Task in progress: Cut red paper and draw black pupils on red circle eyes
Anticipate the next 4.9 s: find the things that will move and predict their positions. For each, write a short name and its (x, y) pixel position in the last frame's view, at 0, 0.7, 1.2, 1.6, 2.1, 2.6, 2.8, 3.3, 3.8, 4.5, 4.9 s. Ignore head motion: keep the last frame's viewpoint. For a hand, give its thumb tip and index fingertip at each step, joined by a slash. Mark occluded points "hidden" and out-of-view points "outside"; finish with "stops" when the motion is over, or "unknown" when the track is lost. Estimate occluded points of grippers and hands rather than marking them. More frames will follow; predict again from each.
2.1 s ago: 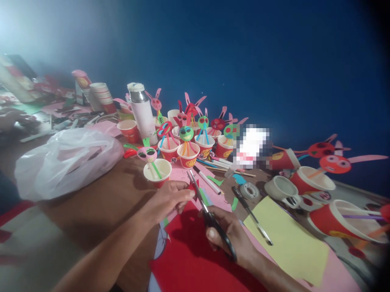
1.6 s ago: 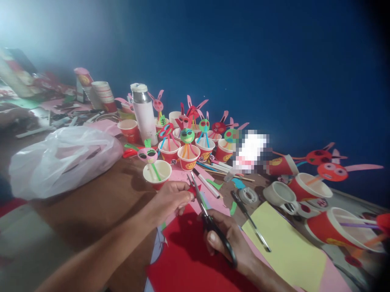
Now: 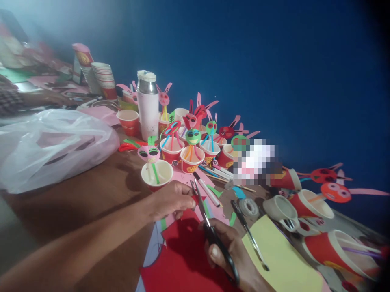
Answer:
left hand: (196, 205)/(192, 208) (198, 204)/(189, 207) (202, 199)/(197, 206) (199, 203)/(191, 209) (198, 203)/(191, 209) (196, 205)/(192, 209) (197, 207)/(192, 212) (195, 207)/(190, 212) (196, 205)/(190, 209) (199, 208)/(193, 213) (197, 208)/(194, 213)

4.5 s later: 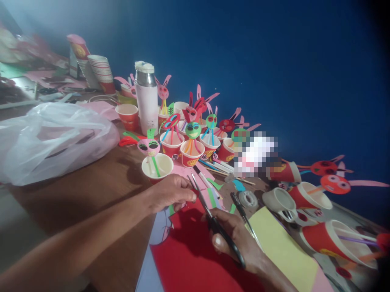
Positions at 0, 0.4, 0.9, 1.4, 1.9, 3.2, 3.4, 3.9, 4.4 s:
black-handled scissors: (213, 221) (213, 222) (213, 222) (213, 221) (214, 223) (221, 208) (221, 210) (223, 213) (222, 227)
small red paper circle cutout: (194, 192) (194, 193) (194, 193) (194, 194) (194, 194) (193, 197) (195, 197) (208, 213) hidden
left hand: (198, 198)/(193, 204) (197, 199)/(194, 204) (197, 199)/(194, 204) (196, 200)/(191, 204) (196, 200)/(192, 205) (201, 190)/(194, 201) (200, 191)/(196, 202) (213, 217)/(210, 219) (218, 218)/(210, 221)
right hand: (212, 243)/(206, 229) (211, 242)/(205, 228) (212, 241)/(205, 228) (215, 245)/(206, 228) (214, 246)/(206, 228) (220, 217)/(215, 212) (215, 223)/(212, 208) (218, 234)/(212, 210) (218, 256)/(212, 223)

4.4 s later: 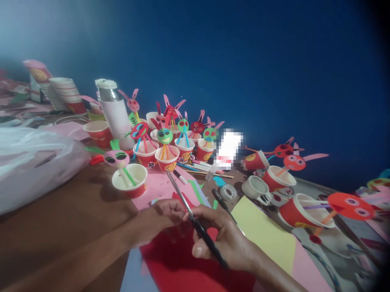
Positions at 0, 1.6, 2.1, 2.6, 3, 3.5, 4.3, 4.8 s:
black-handled scissors: (196, 224) hidden (156, 282) stops
small red paper circle cutout: hidden (168, 202) (168, 197) (169, 203) (179, 214) (181, 213) (178, 214) (177, 211)
left hand: (189, 216)/(186, 221) (168, 201)/(170, 204) (168, 197)/(165, 198) (171, 202)/(164, 211) (185, 215)/(173, 224) (179, 205)/(176, 219) (176, 210)/(181, 222) (172, 211)/(180, 213)

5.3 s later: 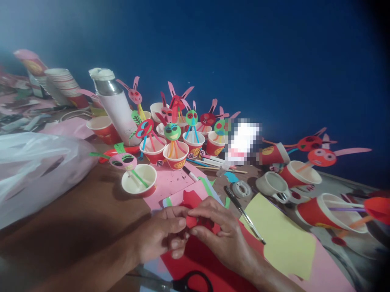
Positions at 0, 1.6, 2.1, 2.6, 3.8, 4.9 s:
small red paper circle cutout: (191, 221) (186, 216) (179, 201) (182, 206) (221, 188) (225, 182)
left hand: (186, 223)/(192, 222) (184, 215)/(178, 218) (177, 203)/(173, 208) (181, 206)/(174, 213) (186, 213)/(185, 223) (183, 208)/(180, 220)
right hand: (192, 228)/(186, 215) (200, 233)/(195, 212) unknown

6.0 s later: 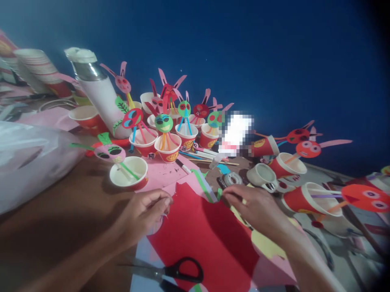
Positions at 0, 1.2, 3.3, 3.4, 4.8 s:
large red paper sheet: (202, 236) (207, 231) hidden (232, 209) (170, 253)
left hand: (171, 200)/(170, 210) (162, 200)/(171, 195) (159, 196)/(161, 202) (158, 196)/(161, 205) (134, 223)/(127, 222)
right hand: (229, 193)/(225, 196) (216, 191)/(219, 197) unknown

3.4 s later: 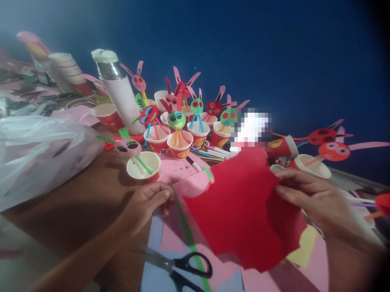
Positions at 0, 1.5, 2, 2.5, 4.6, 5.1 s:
large red paper sheet: (245, 208) (181, 244) (180, 228) (191, 241) (206, 248) (206, 248)
pink paper sheet: (204, 243) (204, 243) (204, 243) (204, 243) (210, 225) (200, 211)
left hand: (171, 189)/(173, 198) (148, 213)/(141, 211) (153, 205)/(148, 204) (132, 236)/(141, 239) (164, 226)/(180, 234) (165, 218)/(183, 225)
right hand: (273, 187)/(269, 183) (235, 199)/(233, 204) (230, 200)/(237, 215) (263, 213)/(247, 210) unknown

